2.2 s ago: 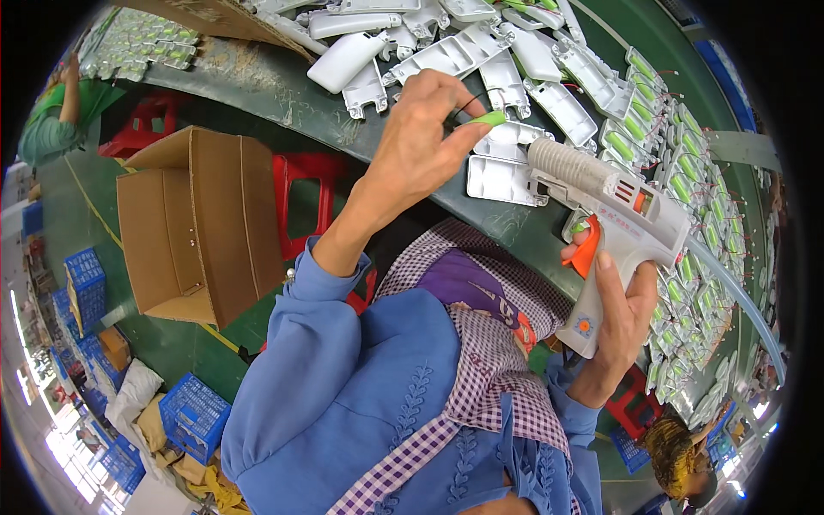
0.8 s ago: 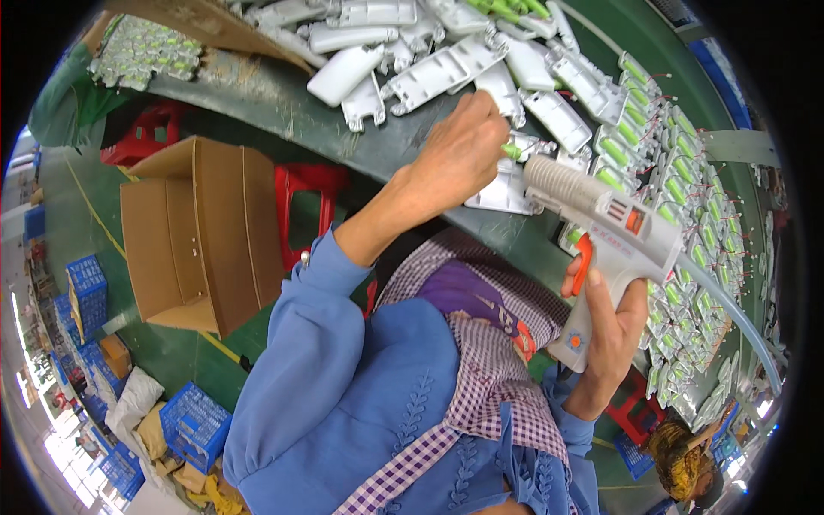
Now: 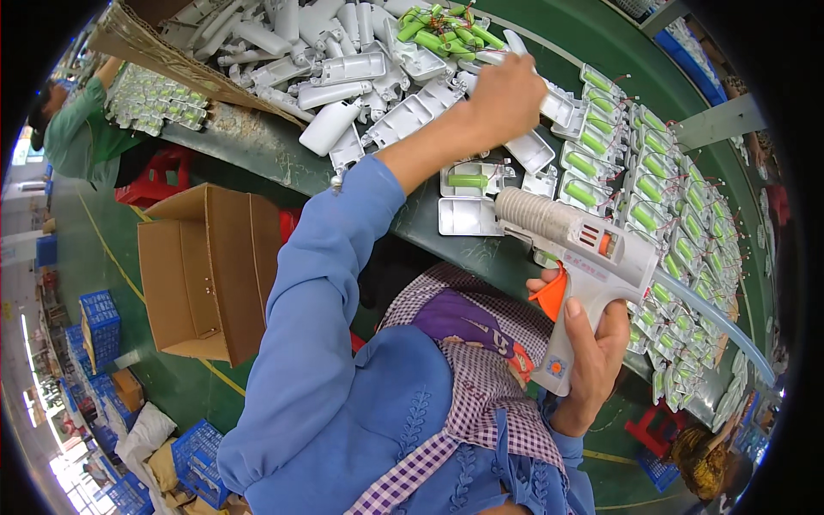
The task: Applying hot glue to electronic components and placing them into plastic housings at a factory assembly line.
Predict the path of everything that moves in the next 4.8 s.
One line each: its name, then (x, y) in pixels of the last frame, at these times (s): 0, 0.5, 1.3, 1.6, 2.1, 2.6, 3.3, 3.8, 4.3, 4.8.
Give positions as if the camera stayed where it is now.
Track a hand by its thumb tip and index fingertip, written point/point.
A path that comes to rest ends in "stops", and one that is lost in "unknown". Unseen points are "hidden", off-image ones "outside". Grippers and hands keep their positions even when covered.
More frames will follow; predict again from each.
white hot glue gun: (588, 255) (583, 252) (580, 265) (580, 265) (581, 267) (581, 269) (597, 287) (672, 324) (670, 322) (662, 306)
white plastic housing: (474, 180) (474, 180) (474, 180) (474, 180) (474, 180) (474, 180) (475, 179) (598, 75) (616, 90) (604, 79)
white plastic housing: (469, 216) (469, 216) (469, 216) (469, 216) (469, 216) (469, 216) (472, 217) (589, 102) (609, 104) (603, 97)
green battery with wires: (467, 180) (467, 180) (467, 180) (467, 180) (467, 180) (467, 180) (463, 179) (592, 70) (598, 75) (604, 79)
green battery with wires: hidden hidden (390, 199) (443, 203) (469, 215) (469, 215) (465, 216) (585, 95) (603, 98) (603, 97)
white plastic housing: (539, 184) (539, 184) (539, 184) (539, 184) (539, 184) (539, 184) (539, 184) (539, 184) (539, 184) (534, 201)
left hand: (526, 97)/(522, 91) (437, 30)/(435, 39) (392, 204)/(386, 193) (442, 207)/(434, 193) (465, 216)/(462, 201) (466, 218)/(463, 203) (443, 204)/(447, 201) (576, 77)/(568, 70) (595, 80)/(593, 77) (527, 176)/(522, 148)
right hand: (573, 300)/(579, 260) (573, 303)/(580, 261) (570, 308)/(575, 278) (567, 310)/(571, 282) (569, 313)/(574, 285) (567, 316)/(574, 288) (585, 340)/(590, 296) (658, 374)/(667, 328) (657, 365)/(664, 329) (653, 353)/(660, 314)

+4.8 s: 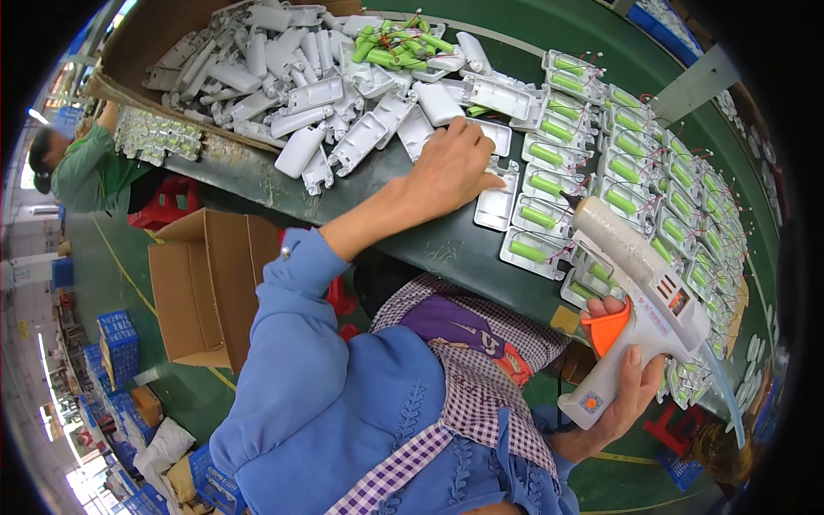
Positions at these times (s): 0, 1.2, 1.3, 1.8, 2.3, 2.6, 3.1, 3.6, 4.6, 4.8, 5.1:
white hot glue gun: (646, 294) (631, 286) (633, 289) (629, 287) (604, 267) (604, 267) (600, 259) (599, 258) (597, 256) stops
white plastic housing: (497, 197) (447, 234) (459, 227) stops
white plastic housing: (489, 136) (489, 136) (489, 136) (469, 168) (453, 192) stops
green battery with wires: hidden hidden hidden hidden hidden hidden hidden hidden (350, 28) (335, 53) (340, 62)
left hand: (496, 174)/(488, 147) (467, 253)/(465, 243) (484, 240)/(481, 231) (440, 187)/(442, 174) (445, 166)/(439, 153) (427, 65)/(427, 60) (421, 36)/(413, 38) (381, 32)/(379, 35) (309, 11)/(312, 15) (318, 19)/(319, 24) (328, 35)/(323, 37)
right hand: (637, 345)/(647, 303) (627, 341)/(637, 295) (625, 344)/(637, 298) (622, 342)/(633, 295) (600, 321)/(613, 273) (597, 322)/(606, 272) (597, 315)/(608, 270) unknown

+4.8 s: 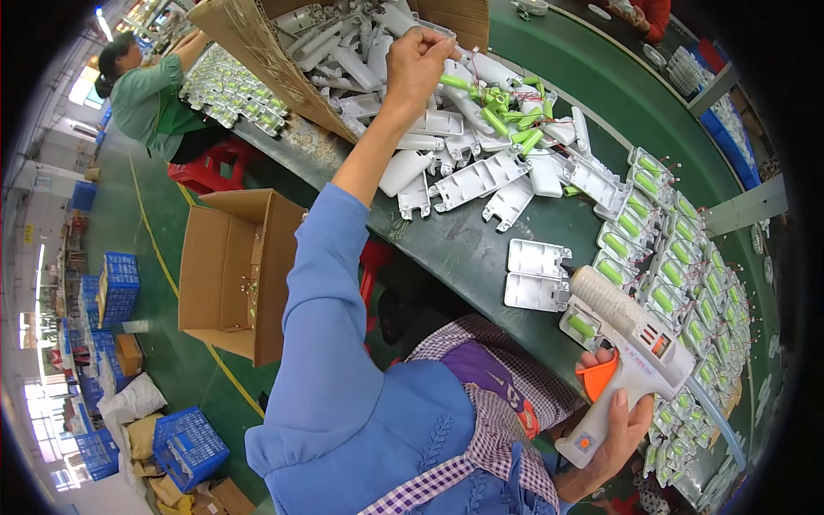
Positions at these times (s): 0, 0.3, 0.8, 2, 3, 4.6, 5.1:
white hot glue gun: (637, 345) (635, 342) (635, 340) (631, 342) (628, 343) (616, 316) (619, 328)
green battery with wires: (456, 82) (452, 91) (462, 95) (465, 102) (455, 84) (522, 236) (538, 256)
left hand: (450, 42)/(449, 47) (449, 61)/(442, 59) (473, 80)/(472, 77) (476, 68)/(479, 68) (430, 41)/(435, 48) (517, 243)/(513, 225) (535, 255)/(532, 241)
right hand: (620, 388)/(634, 351) (619, 388)/(633, 350) (621, 385)/(635, 351) (620, 385)/(629, 349) (618, 392)/(627, 353) (603, 349)/(610, 325) (609, 366)/(617, 340)

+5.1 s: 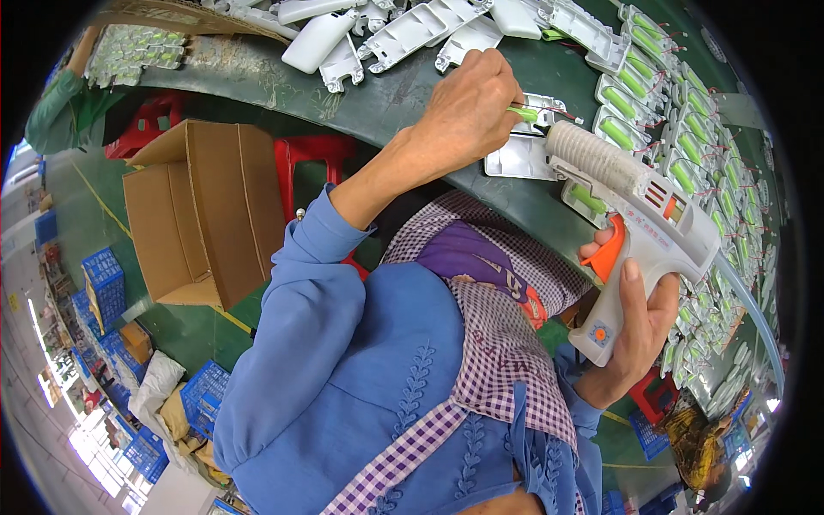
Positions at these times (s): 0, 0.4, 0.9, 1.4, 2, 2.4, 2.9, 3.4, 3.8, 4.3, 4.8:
white hot glue gun: (641, 209) (641, 188) (637, 198) (640, 214) (640, 220) (646, 225) (640, 228) (637, 226) (638, 231) (640, 238) (608, 231)
green battery with wires: hidden hidden hidden hidden outside outside outside outside outside (389, 14) (431, 126)
left hand: (516, 114)/(510, 97) (520, 115)/(513, 99) (514, 110)/(510, 95) outside outside unknown
right hand: (633, 259)/(638, 224) (629, 229)/(633, 200) (624, 242)/(627, 213) (629, 264)/(639, 218) (629, 270)/(642, 224) (632, 276)/(647, 226) (624, 279)/(639, 233) (624, 277)/(637, 229) unknown

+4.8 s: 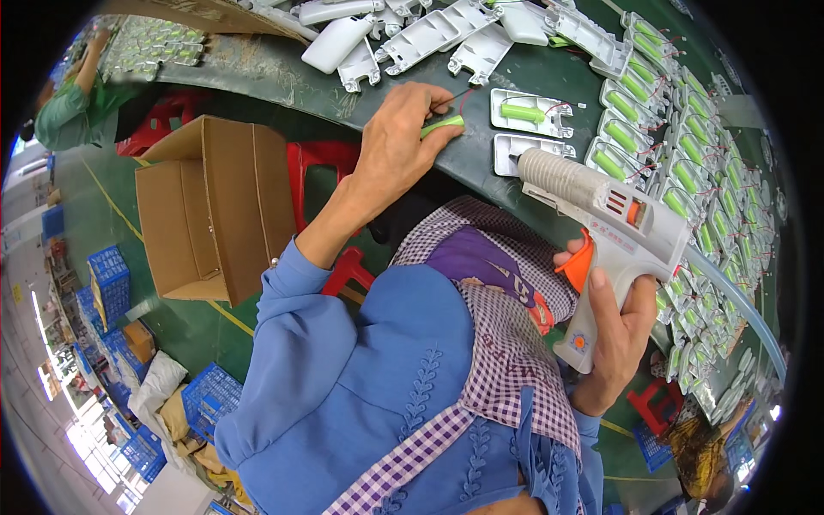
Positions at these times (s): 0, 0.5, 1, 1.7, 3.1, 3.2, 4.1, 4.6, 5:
white hot glue gun: (614, 225) (637, 230) (640, 243) (644, 230) (702, 304) (701, 305) (669, 295) (682, 288) (683, 288)
white plastic housing: (515, 154) (515, 154) (515, 154) (515, 154) (660, 118) (661, 116) (637, 93) (645, 90) (645, 90)
white plastic housing: (529, 113) (529, 113) (529, 113) (529, 113) (665, 88) (668, 90) (645, 77) (645, 66) (645, 66)
green battery with wires: (523, 113) (523, 113) (523, 113) (523, 113) hidden hidden (640, 71) (645, 66) (645, 66)
green battery with wires: (443, 126) (442, 122) (534, 151) (537, 157) (654, 114) (657, 113) (636, 91) (644, 89) (644, 89)
left hand: (454, 126)/(446, 103) (446, 127)/(436, 113) (528, 157)/(525, 142) (527, 158)/(521, 143) (628, 84)/(624, 81) (631, 83)/(628, 79) (608, 66)/(617, 57) (584, 68)/(581, 35) (540, 27)/(572, 45)
right hand: (601, 270)/(609, 234) (627, 271)/(633, 241) (628, 287)/(633, 256) (628, 274)/(634, 246) (679, 353)/(701, 308) (677, 353)/(700, 310) (651, 328)/(663, 298) (668, 331)/(681, 292) (666, 332)/(685, 295)

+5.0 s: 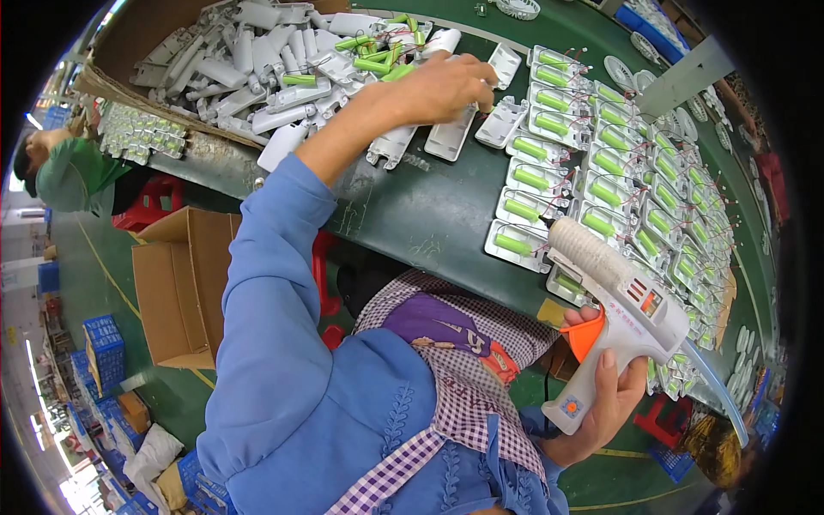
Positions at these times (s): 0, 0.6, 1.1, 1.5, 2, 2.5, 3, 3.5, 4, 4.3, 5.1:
white hot glue gun: (621, 303) (618, 299) (601, 287) (595, 272) (598, 271) (557, 245) (518, 220) (543, 224) (549, 242) (545, 227) (544, 235)
white plastic housing: (501, 122) (466, 191) (463, 234) (457, 226) stops
white plastic housing: (451, 131) (434, 161) (443, 180) (415, 187) stops
green battery with wires: hidden hidden hidden hidden (456, 74) (378, 165) (363, 183) (371, 178) (449, 188) stops
left hand: (451, 97)/(483, 106) (425, 216)/(435, 203) (450, 218)/(464, 196) (459, 166)/(456, 142) (445, 96)/(441, 89) (378, 176)/(360, 178) (369, 188)/(353, 182) (372, 183)/(362, 173) (438, 188)/(433, 178) (432, 191)/(431, 181) (429, 186)/(425, 179)
right hand: (607, 350)/(627, 308) (608, 347)/(626, 305) (591, 340)/(611, 295) (584, 325)/(599, 279) (586, 326)/(606, 280) (551, 294)/(564, 250) (509, 265)/(517, 236) (535, 263)/(546, 237) (544, 282)/(553, 253) (541, 269)/(548, 242) (537, 276)/(547, 251)

